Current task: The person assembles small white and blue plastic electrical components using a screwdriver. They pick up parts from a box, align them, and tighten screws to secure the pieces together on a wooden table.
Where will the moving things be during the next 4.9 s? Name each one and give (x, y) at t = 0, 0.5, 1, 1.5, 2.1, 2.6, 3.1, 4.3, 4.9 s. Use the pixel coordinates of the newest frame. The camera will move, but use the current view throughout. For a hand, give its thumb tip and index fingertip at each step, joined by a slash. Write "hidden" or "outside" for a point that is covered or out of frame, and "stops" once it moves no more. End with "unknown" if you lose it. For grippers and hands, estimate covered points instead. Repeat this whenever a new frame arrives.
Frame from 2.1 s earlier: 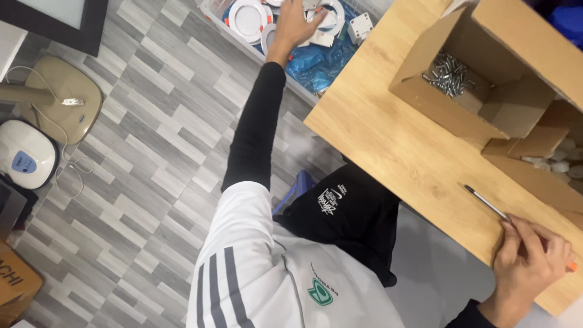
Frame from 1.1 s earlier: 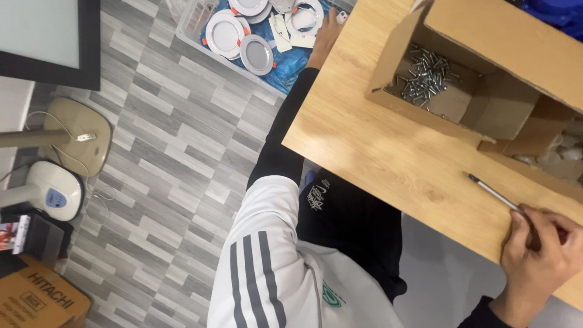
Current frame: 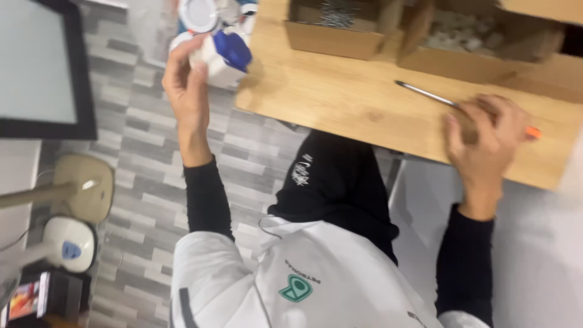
white and blue electrical socket: (221, 58) (406, 117) (407, 119) (407, 119) (407, 120) (403, 123) (405, 121) (401, 115) (399, 111)
left hand: (203, 63)/(201, 44) (399, 127)/(412, 110) (405, 125)/(404, 112) (406, 120)/(410, 114) (408, 121)/(412, 118) (400, 128)/(418, 121) (398, 133)/(428, 116) unknown
right hand: (450, 112)/(457, 107) (392, 134)/(417, 99) (394, 132)/(416, 104) (391, 132)/(417, 104) (390, 131)/(417, 104) (390, 130)/(417, 104) (392, 131)/(417, 103) (393, 130)/(420, 105) (391, 124)/(419, 101)

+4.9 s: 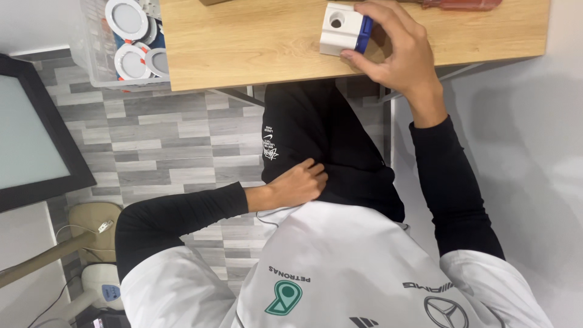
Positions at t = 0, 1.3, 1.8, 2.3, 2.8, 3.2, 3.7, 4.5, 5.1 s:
white and blue electrical socket: (345, 30) (345, 31) (345, 31) (346, 39) (346, 40) (346, 40) (348, 40) (350, 51) (314, 102)
orange-handled screwdriver: (426, 2) (426, 2) (426, 2) (476, 32) (459, 77) (455, 77) (453, 81) (438, 105) (417, 138)
left hand: (318, 182)/(310, 186) (323, 194)/(322, 199) (328, 188)/(350, 176) (367, 67)/(357, 16) (361, 57)/(355, 17) (360, 55)/(355, 17) (362, 55)/(357, 18) (361, 76)/(360, 38) (326, 125)/(323, 92)
right hand: (344, 49)/(360, 8) (389, 39)/outside (449, 8)/outside (533, 54)/(543, 46) (526, 83)/(530, 82) (521, 81)/(522, 81) (503, 87)/(510, 87) (485, 106)/(474, 119) (459, 153)/(466, 139)

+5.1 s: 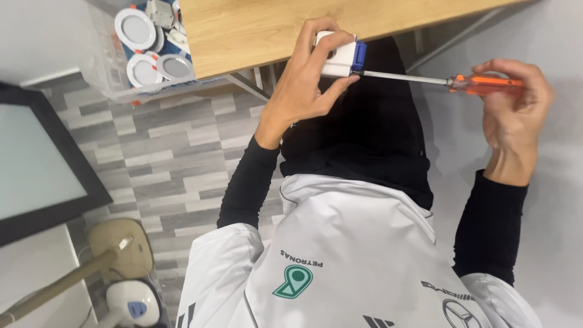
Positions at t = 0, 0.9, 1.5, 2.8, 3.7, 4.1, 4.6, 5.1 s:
white and blue electrical socket: (340, 56) hidden hidden hidden hidden hidden hidden outside
orange-handled screwdriver: (442, 81) outside hidden hidden hidden hidden hidden outside
right hand: (486, 88)/(491, 74) outside unknown

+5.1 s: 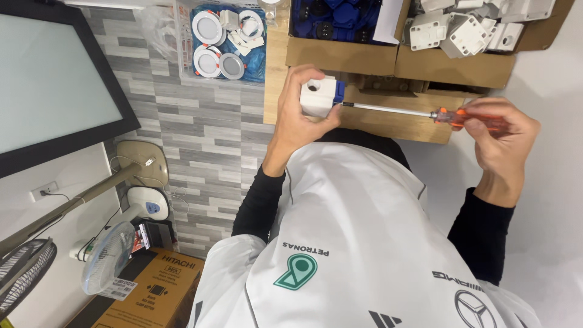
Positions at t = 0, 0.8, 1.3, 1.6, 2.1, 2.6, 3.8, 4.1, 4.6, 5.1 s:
white and blue electrical socket: (322, 97) (303, 82) (306, 85) (310, 84) (338, 84) (378, 84) (372, 85) (368, 81) (369, 76) (372, 74)
orange-handled screwdriver: (426, 114) (396, 98) (412, 97) (418, 111) (449, 127) (475, 122) (467, 126) (463, 117) (466, 112) (466, 112)
left hand: (337, 105)/(322, 77) (321, 83)/(300, 69) (324, 102)/(303, 72) (325, 105)/(314, 67) (355, 111)/(337, 74) (396, 113)/(378, 79) (390, 113)/(380, 79) (387, 108)/(376, 71) (386, 104)/(378, 68) (390, 102)/(381, 67)
right hand: (468, 115)/(469, 111) (423, 104)/(425, 98) (453, 112)/(454, 104) (474, 121)/(471, 117) (518, 143)/(514, 134) (550, 139)/(538, 129) (524, 123)/(514, 123) (505, 131)/(520, 121) (514, 112)/(511, 109) (527, 98)/(508, 106)

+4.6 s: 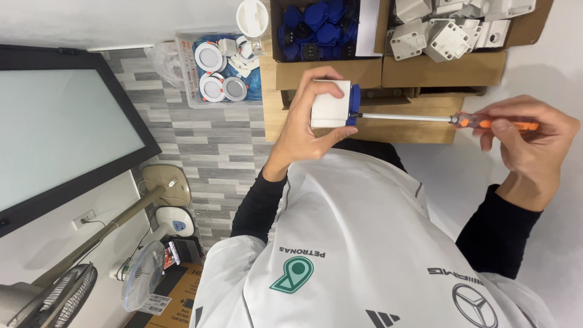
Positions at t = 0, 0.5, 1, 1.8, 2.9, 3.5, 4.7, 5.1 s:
white and blue electrical socket: (334, 104) (338, 102) (336, 99) (330, 98) (325, 95) (324, 95) stops
orange-handled screwdriver: (447, 119) (448, 119) (447, 115) (441, 115) (433, 114) (433, 113) (427, 111) (422, 110)
left hand: (356, 127)/(341, 96) (359, 124)/(344, 95) (357, 121)/(342, 91) (351, 119)/(334, 90) (348, 115)/(330, 86) (336, 110)/(328, 86) stops
right hand: (494, 116)/(491, 112) (505, 101)/(490, 108) (511, 101)/(490, 102) (485, 118)/(485, 110) (480, 108)/(473, 106) (481, 104)/(477, 100) (456, 122)/(470, 113) (459, 111)/(461, 104)

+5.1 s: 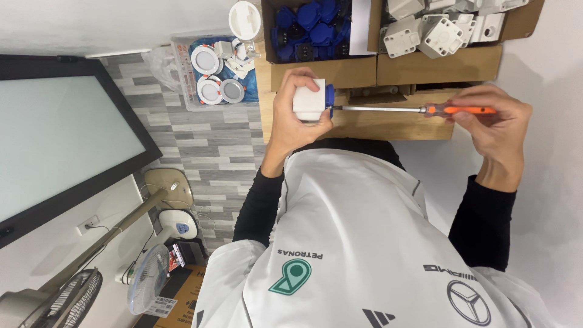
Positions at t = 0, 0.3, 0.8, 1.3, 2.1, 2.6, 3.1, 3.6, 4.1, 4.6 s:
white and blue electrical socket: (312, 99) (309, 102) (283, 112) (310, 123) (299, 102) (301, 100) (309, 104) (318, 104) (324, 104) (326, 102)
orange-handled screwdriver: (416, 109) (412, 108) (379, 100) (364, 103) (411, 86) (424, 106) (429, 115) stops
left hand: (326, 112)/(316, 91) (326, 110)/(311, 93) (299, 111)/(284, 97) (318, 116)/(311, 93) (315, 118)/(296, 85) (319, 117)/(300, 89) (328, 117)/(313, 100) (335, 120)/(323, 102) (339, 119)/(329, 98) (341, 118)/(331, 96)
right hand: (453, 110)/(454, 103) (445, 111)/(451, 102) (401, 105)/(405, 96) (383, 107)/(383, 98) (448, 103)/(455, 93) (477, 113)/(480, 103) (484, 124)/(486, 113) (487, 115)/(476, 109) (465, 130)/(476, 123) (465, 126)/(471, 114)

